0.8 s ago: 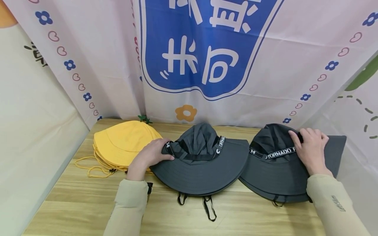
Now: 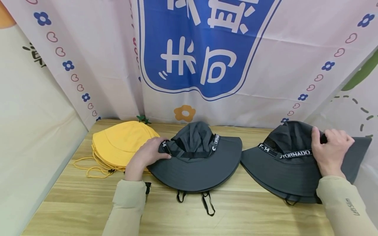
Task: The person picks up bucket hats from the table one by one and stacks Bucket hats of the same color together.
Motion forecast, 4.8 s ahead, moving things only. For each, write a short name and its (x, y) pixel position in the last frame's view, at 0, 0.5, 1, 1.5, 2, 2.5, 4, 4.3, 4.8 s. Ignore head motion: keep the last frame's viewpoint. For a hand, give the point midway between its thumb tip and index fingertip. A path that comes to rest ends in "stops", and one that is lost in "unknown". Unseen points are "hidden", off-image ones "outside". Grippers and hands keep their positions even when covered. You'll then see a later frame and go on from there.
dark gray bucket hat stack: (195, 157) (192, 155) (193, 155) (194, 155) (190, 156) (180, 164) (206, 193) (206, 193) (211, 191)
dark gray bucket hat stack: (297, 163) (296, 159) (280, 156) (258, 156) (238, 159) (220, 159) (213, 158) (213, 159) (216, 158)
right hand: (313, 136) (320, 136) (302, 131) (277, 128) (254, 128) (236, 127) (222, 131) (223, 144) (226, 151)

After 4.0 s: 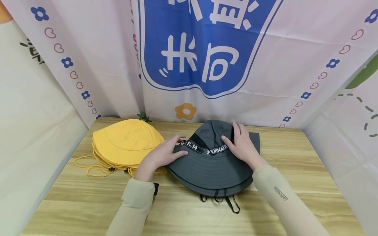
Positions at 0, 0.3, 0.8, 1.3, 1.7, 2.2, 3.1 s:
dark gray bucket hat stack: (207, 192) (207, 192) (212, 191) (231, 192) (247, 191) (256, 189) (264, 188)
dark gray bucket hat stack: (214, 157) (214, 158) (218, 157) (233, 158) (246, 157) (256, 156) (265, 156)
left hand: (182, 145) (179, 151) (184, 151) (200, 152) (212, 155) (223, 157) (233, 157)
right hand: (223, 130) (224, 143) (228, 150) (243, 152) (256, 153) (266, 151) (272, 151)

